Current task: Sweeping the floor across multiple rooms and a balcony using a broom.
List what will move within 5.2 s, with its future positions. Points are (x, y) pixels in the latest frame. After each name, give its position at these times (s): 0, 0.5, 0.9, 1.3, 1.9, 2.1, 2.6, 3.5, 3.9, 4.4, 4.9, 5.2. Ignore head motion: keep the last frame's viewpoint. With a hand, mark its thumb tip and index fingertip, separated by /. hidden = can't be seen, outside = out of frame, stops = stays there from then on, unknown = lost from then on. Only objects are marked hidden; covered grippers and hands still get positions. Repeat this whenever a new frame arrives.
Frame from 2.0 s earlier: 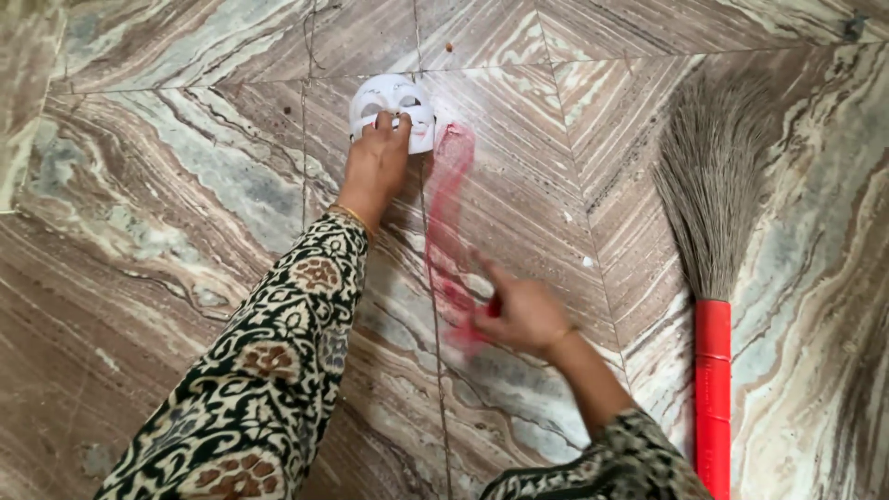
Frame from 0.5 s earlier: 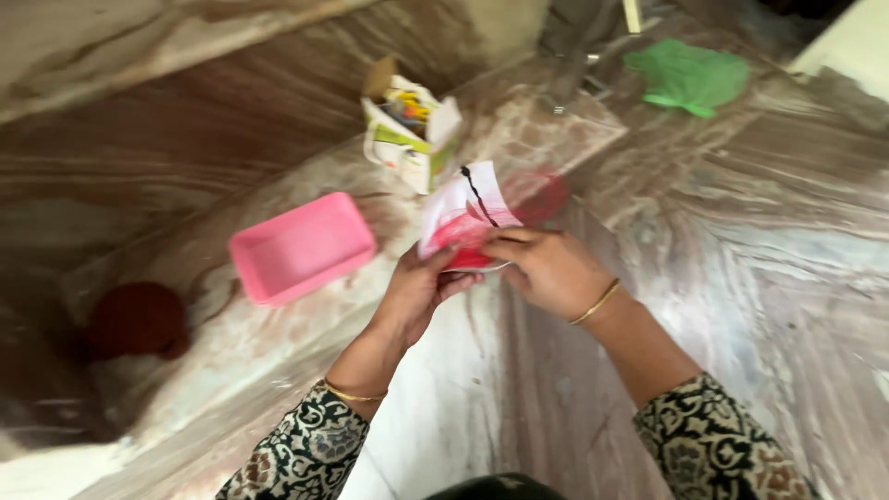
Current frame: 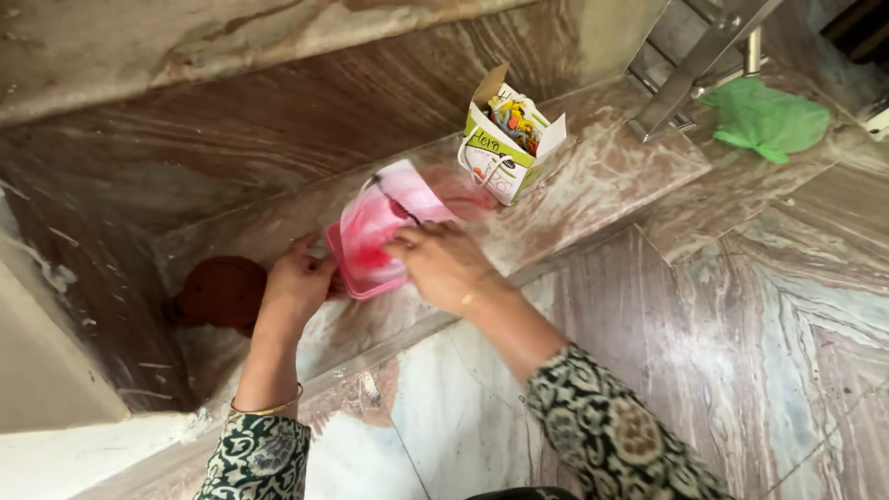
white face mask: (396, 215) (375, 194) (375, 194) (375, 194) (375, 194) (375, 194) hidden hidden hidden hidden hidden hidden
translucent red plastic toy: (410, 225) (411, 230) (321, 216) (291, 220) (405, 145) (405, 145) hidden hidden hidden hidden hidden hidden
pink plastic tray: (372, 264) (390, 257) (356, 232) (356, 232) (356, 232) (356, 232) hidden hidden hidden hidden hidden hidden
white and green Hero carton: (507, 143) (495, 135) (429, 103) (337, 164) (306, 177) (306, 177) hidden hidden hidden hidden hidden hidden
grass broom with red handle: outside outside outside outside outside outside outside outside (755, 423) outside (882, 473) (752, 458)
left hand: (332, 254)/(316, 235) (362, 245)/(353, 228) (305, 224)/(298, 214) (302, 234)/(299, 227) (497, 256)/(477, 236) (654, 300)/(651, 301) (716, 361)/(710, 357) (825, 329)/(855, 326) (696, 267)/(710, 258) (723, 279)/(727, 272) (691, 261)/(676, 253) (724, 271)/(709, 266)
right hand: (419, 268)/(394, 241) (501, 163)/(545, 108) (460, 128)/(474, 33) (369, 175)/(377, 83) (508, 212)/(512, 145) (693, 313)/(691, 281) outside outside outside outside outside outside

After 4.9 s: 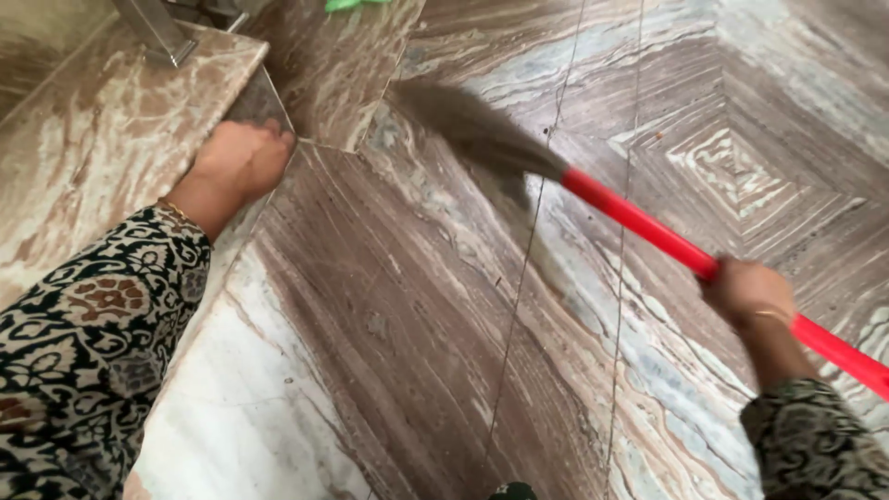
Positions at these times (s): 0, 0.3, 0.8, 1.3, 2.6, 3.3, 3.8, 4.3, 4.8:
grass broom with red handle: (581, 185) (503, 251) (632, 280) (715, 174) (778, 172) (718, 206) outside (884, 390) (822, 185)
left hand: (283, 147)/(277, 148) (302, 136)/(301, 140) (282, 157)/(288, 152) (346, 163)/(341, 166) (374, 78)/(365, 59) (592, 178)/(596, 177) (590, 232)/(613, 230) (546, 220)/(559, 217) (577, 167)/(588, 168)
right hand: (700, 284)/(716, 279) (630, 358)/(648, 348) (745, 405)/(758, 406) (667, 315)/(677, 327) (702, 260)/(678, 268) (638, 304)/(635, 316) outside (746, 399)/(729, 404) (765, 316)/(757, 317)

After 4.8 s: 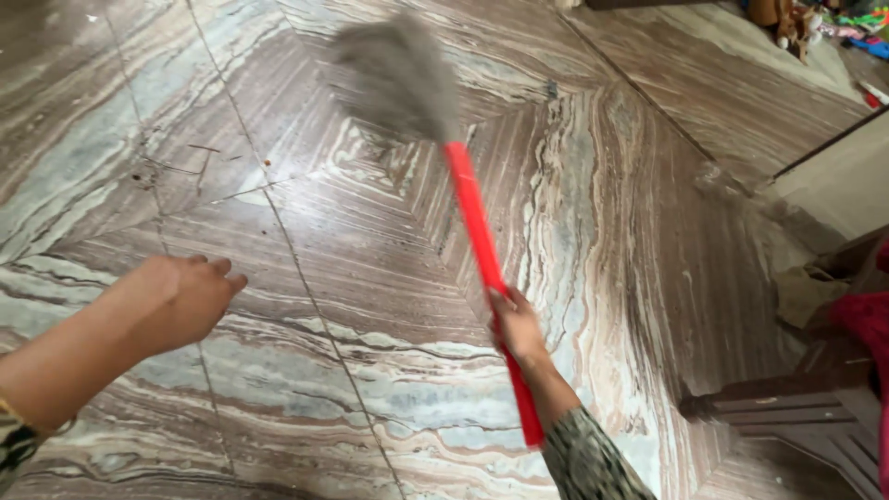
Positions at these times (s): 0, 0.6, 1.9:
grass broom with red handle: (458, 160) (518, 282) (627, 210)
left hand: (212, 297)/(234, 283) (160, 226)/(161, 215) (335, 197)/(333, 189)
right hand: (494, 294)/(493, 291) (508, 437)/(528, 427) (588, 293)/(623, 282)

